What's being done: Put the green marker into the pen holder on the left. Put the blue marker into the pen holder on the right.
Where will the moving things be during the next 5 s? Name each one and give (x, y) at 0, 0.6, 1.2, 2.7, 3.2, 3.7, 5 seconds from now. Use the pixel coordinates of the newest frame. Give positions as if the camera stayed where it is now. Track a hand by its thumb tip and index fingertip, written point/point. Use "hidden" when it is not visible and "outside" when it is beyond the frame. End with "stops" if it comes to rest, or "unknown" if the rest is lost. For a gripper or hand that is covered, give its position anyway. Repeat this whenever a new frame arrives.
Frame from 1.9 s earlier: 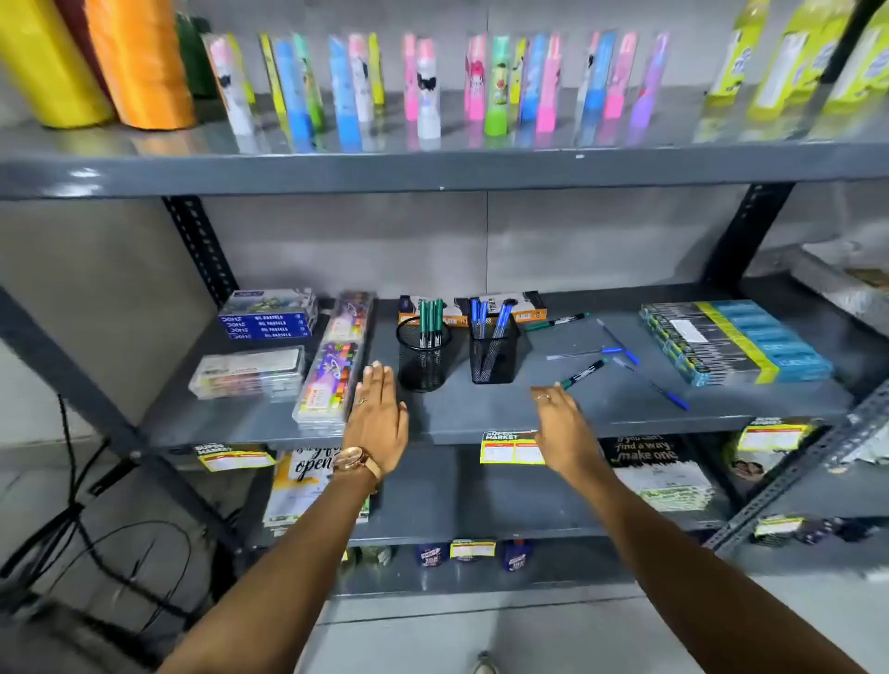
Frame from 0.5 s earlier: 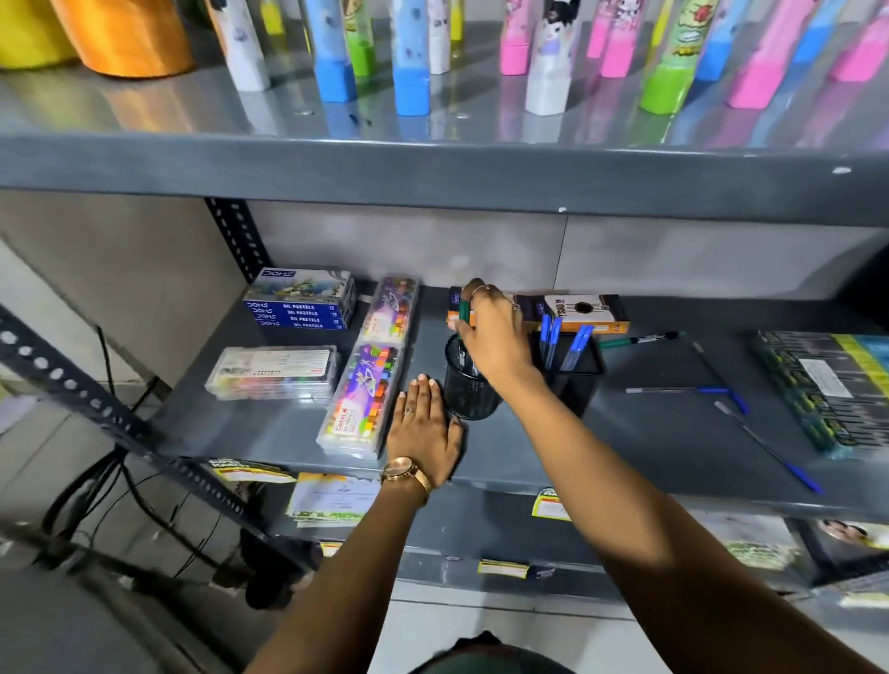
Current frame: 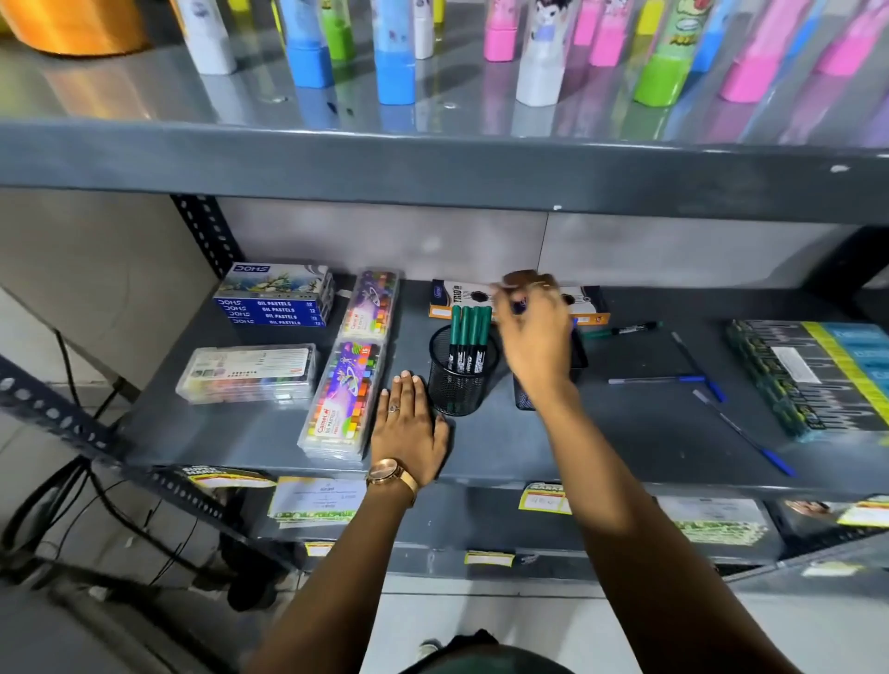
blue pen: (657, 379) (639, 386) (626, 424) (558, 344) hidden hidden hidden
blue pen: (743, 432) (743, 432) (743, 432) (743, 432) (743, 432) (716, 415) (566, 338)
right hand: (498, 285)/(509, 296) (586, 398)/(589, 415) (634, 405)/(660, 391) (565, 314)/(553, 310) (686, 374)/(701, 359) (724, 426)/(762, 432) (559, 299)/(565, 299)

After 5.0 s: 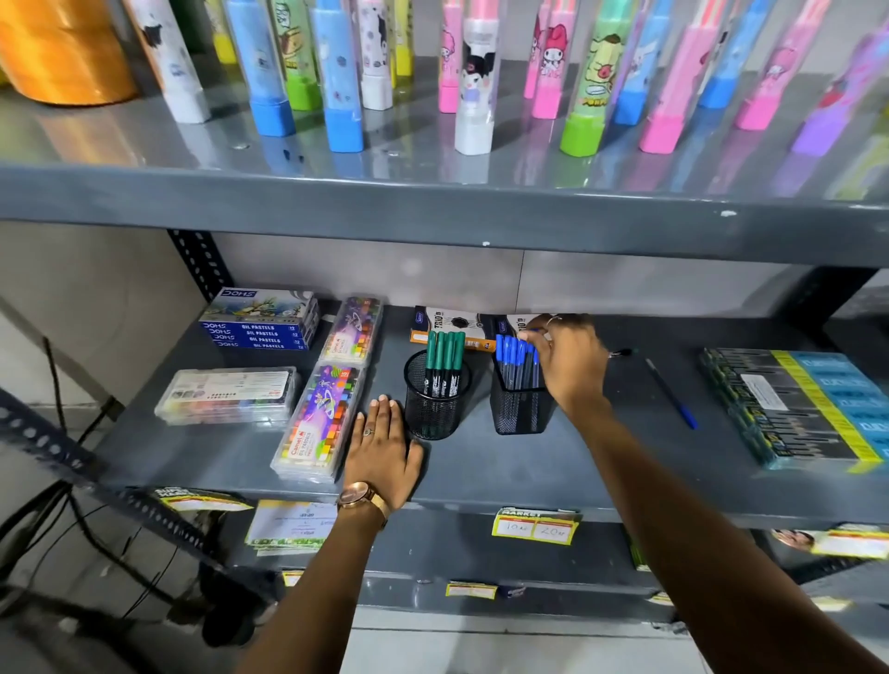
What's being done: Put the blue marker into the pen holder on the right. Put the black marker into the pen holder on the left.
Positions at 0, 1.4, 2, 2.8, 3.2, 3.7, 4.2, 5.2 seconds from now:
black marker with green cap: (618, 353) (618, 353) (618, 353) (618, 353) (611, 352) (585, 381) (480, 302) (460, 363)
blue pen: (671, 392) (662, 384) (551, 342) (539, 364) hidden hidden hidden hidden
right hand: (528, 326)/(536, 326) (694, 405)/(710, 414) (572, 308)/(561, 294) (582, 317)/(569, 309) (580, 369)/(583, 354) (584, 390)/(587, 378) (475, 261)/(487, 252) (501, 382)/(532, 346)

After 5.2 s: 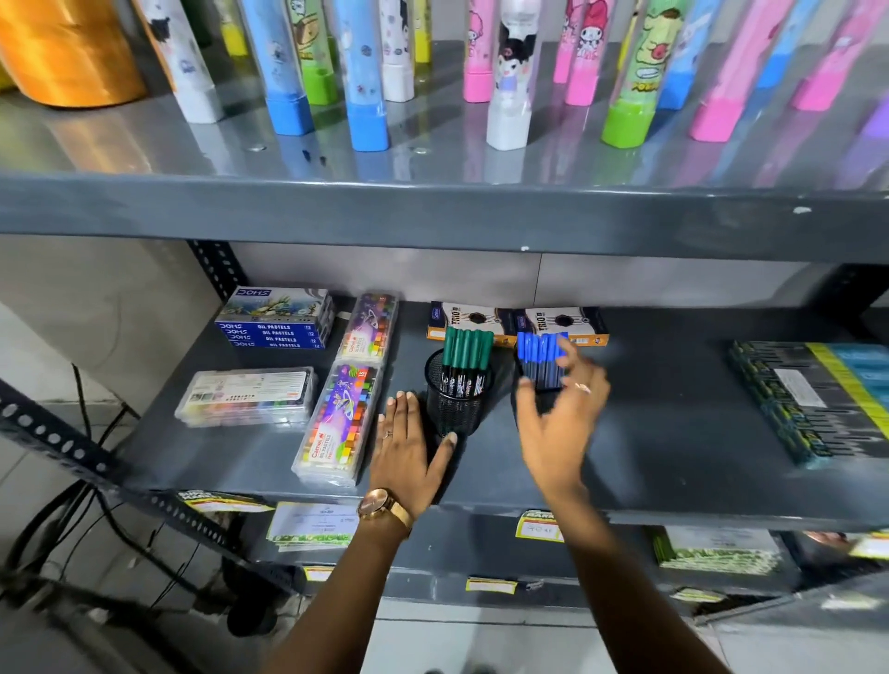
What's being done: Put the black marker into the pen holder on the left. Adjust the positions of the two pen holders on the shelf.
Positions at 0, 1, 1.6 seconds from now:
black marker with green cap: (482, 364) (490, 416) (495, 424)
round black mesh pen holder: (457, 397) (464, 442) (465, 449)
square black mesh pen holder: (542, 392) (557, 433) (554, 439)
left hand: (450, 434)/(408, 392) (501, 464)/(431, 420) (509, 476)/(435, 431)
right hand: (526, 383)/(558, 346) (522, 470)/(591, 445) (522, 481)/(600, 454)

